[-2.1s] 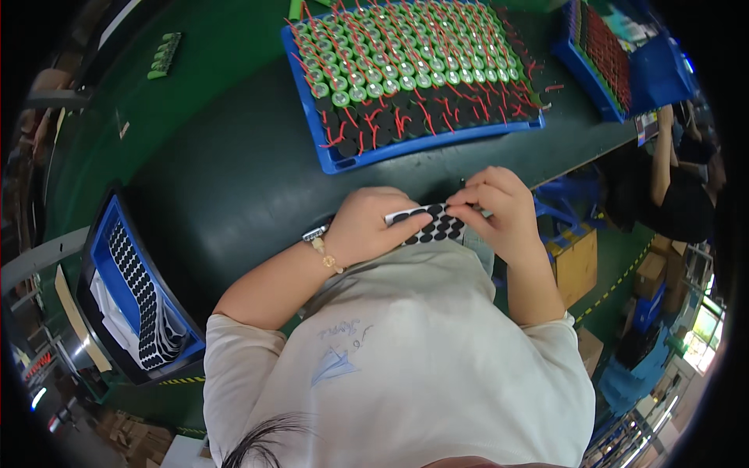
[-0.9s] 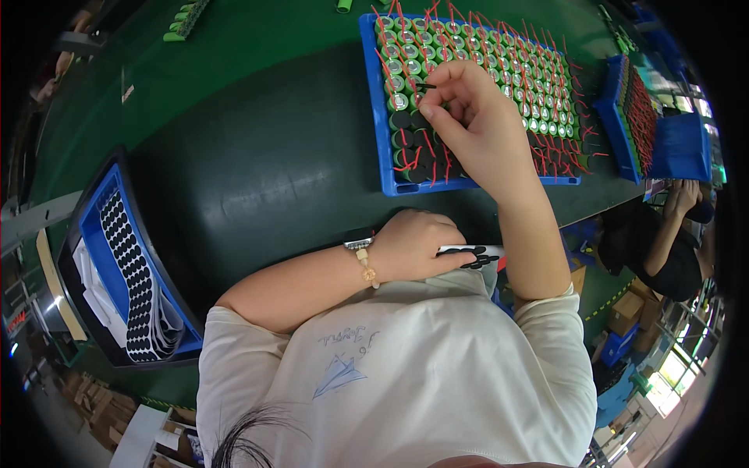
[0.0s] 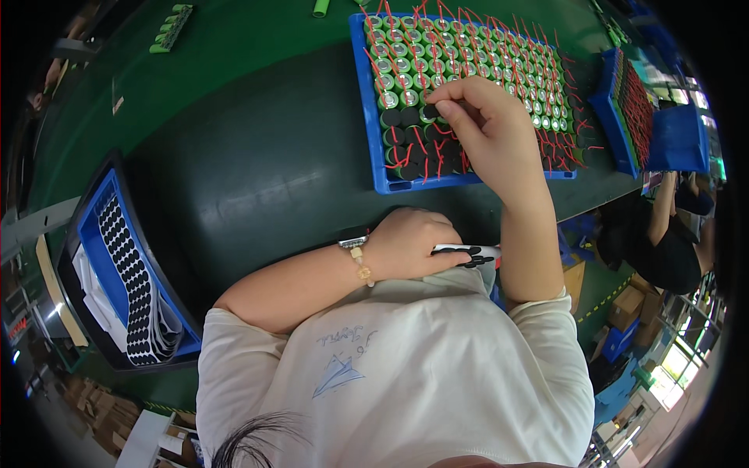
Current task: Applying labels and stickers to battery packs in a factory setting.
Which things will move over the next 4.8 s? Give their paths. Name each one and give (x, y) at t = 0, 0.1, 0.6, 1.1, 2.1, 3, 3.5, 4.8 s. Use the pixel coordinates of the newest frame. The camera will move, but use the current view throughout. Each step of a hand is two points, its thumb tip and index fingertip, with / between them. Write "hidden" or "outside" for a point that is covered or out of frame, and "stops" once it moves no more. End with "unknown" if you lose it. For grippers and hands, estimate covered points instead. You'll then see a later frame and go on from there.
left hand: (462, 263)/(448, 254) (462, 263)/(449, 254) (461, 264)/(447, 255) (462, 264)/(448, 254) (456, 223)/(447, 233) (460, 249)/(451, 248) stops
right hand: (441, 104)/(439, 95) (440, 105)/(436, 97) (440, 111)/(436, 98) (437, 110)/(436, 98) (471, 236)/(477, 221) (455, 111)/(458, 74) (454, 111)/(466, 81) (477, 111)/(479, 100)

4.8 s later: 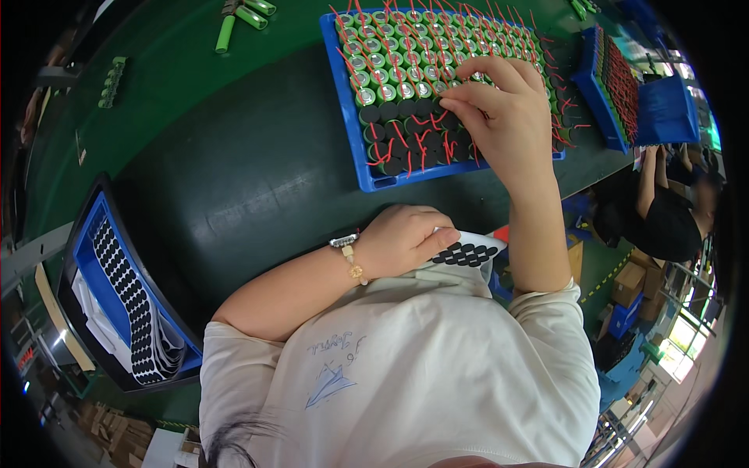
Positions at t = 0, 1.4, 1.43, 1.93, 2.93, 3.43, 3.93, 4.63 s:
white sheet of black round stickers: (467, 250) (473, 204) (473, 204) (474, 204) (472, 208) (454, 234) (440, 222) (461, 222)
left hand: (453, 238)/(443, 238) (442, 208)/(436, 228) (442, 208)/(436, 229) (441, 210)/(436, 230) (439, 217)/(442, 228) (433, 237)/(428, 256) (444, 240)/(448, 198) (445, 248)/(457, 205)
right hand: (454, 100)/(454, 88) (473, 95)/(470, 88) (472, 95)/(469, 88) (469, 97)/(465, 91) (499, 185)/(501, 156) (462, 243)/(456, 214) (449, 231)/(450, 210) (466, 232)/(471, 213)

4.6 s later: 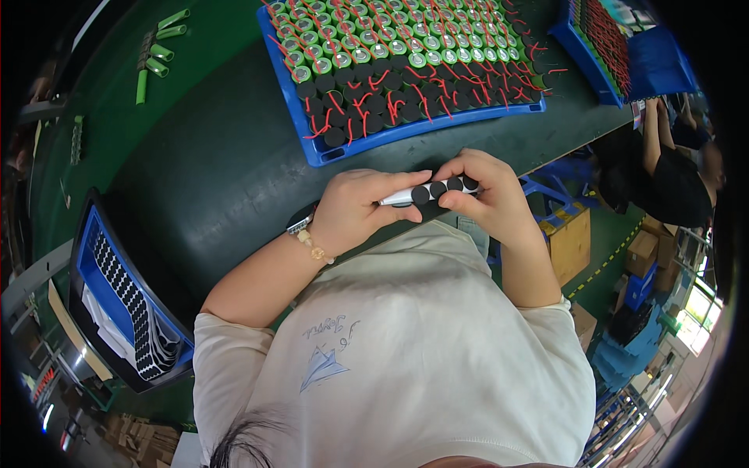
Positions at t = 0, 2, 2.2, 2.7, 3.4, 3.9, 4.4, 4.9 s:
black round sticker: (420, 195) (434, 186) stops
left hand: (417, 221)/(425, 174) (404, 196)/(421, 176) (406, 194)/(423, 175) (408, 195)/(420, 177) (411, 199)/(421, 178) (410, 201)/(421, 181) (408, 199)/(419, 180) (413, 196)/(424, 175)
right hand: (436, 202)/(443, 181) (493, 181)/(460, 161) (470, 178)/(459, 159) (509, 182)/(517, 163) (426, 56)/(400, 18) (425, 47)/(405, 24) (446, 52)/(446, 48) (443, 56)/(437, 46)

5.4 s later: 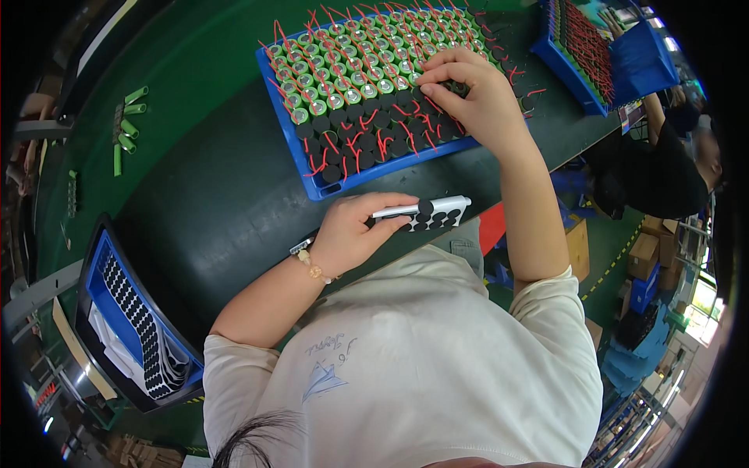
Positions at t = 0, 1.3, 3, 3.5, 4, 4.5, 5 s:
white sheet of black round stickers: (427, 214) (413, 229) (422, 233) stops
black round sticker: (425, 207) (396, 213) (399, 217) stops
right hand: (429, 89)/(425, 78) (420, 224)/(419, 216) (462, 68)/(460, 61) (465, 78)/(465, 77) (473, 93)/(465, 79) (469, 110)/(467, 88) (459, 110)/(458, 91)

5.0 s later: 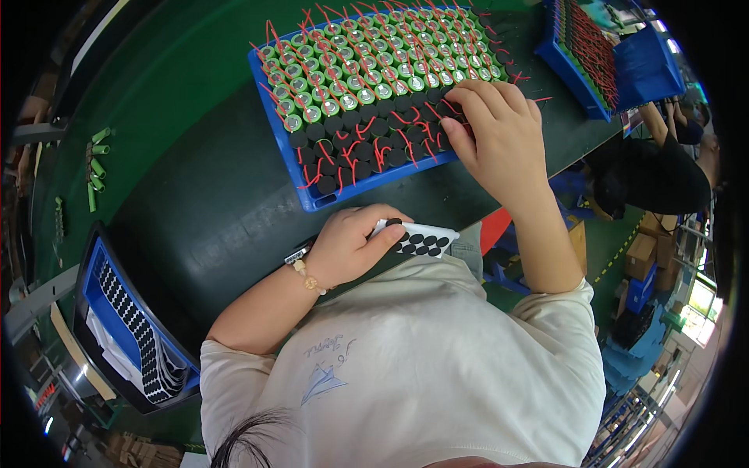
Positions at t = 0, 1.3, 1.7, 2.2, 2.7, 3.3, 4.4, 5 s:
right hand: (457, 115)/(455, 95) (444, 87)/(451, 81) (501, 103)/(471, 87) (505, 104)/(472, 89) (493, 102)/(462, 94) (458, 93)/(464, 84) (459, 93)/(463, 77) (426, 176)/(415, 162)

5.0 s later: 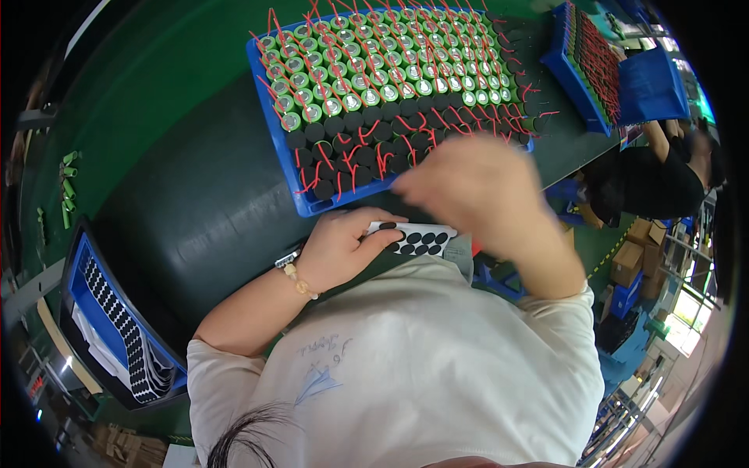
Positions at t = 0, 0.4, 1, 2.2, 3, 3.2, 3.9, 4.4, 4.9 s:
white sheet of black round stickers: (414, 240) (402, 233) (407, 250) (406, 248) (391, 233) (397, 232) (413, 252) (403, 243) (405, 244)
black round sticker: (387, 226) (417, 180) (470, 98) (467, 111) stops
left hand: (393, 237)/(396, 220) (398, 240)/(401, 215) (385, 244)/(399, 217) (387, 244)/(402, 215) (381, 226)/(392, 197) (383, 228)/(390, 202) (396, 256)/(398, 239) (394, 255)/(390, 235) (393, 260)/(392, 241)
right hand: (428, 184)/(419, 170) (399, 238)/(404, 230) (484, 89)/(482, 84) (479, 115)/(472, 92) (424, 239)/(416, 219) (420, 243)/(415, 218) (415, 258)/(410, 226) (407, 253)/(411, 231) (421, 259)/(418, 226)

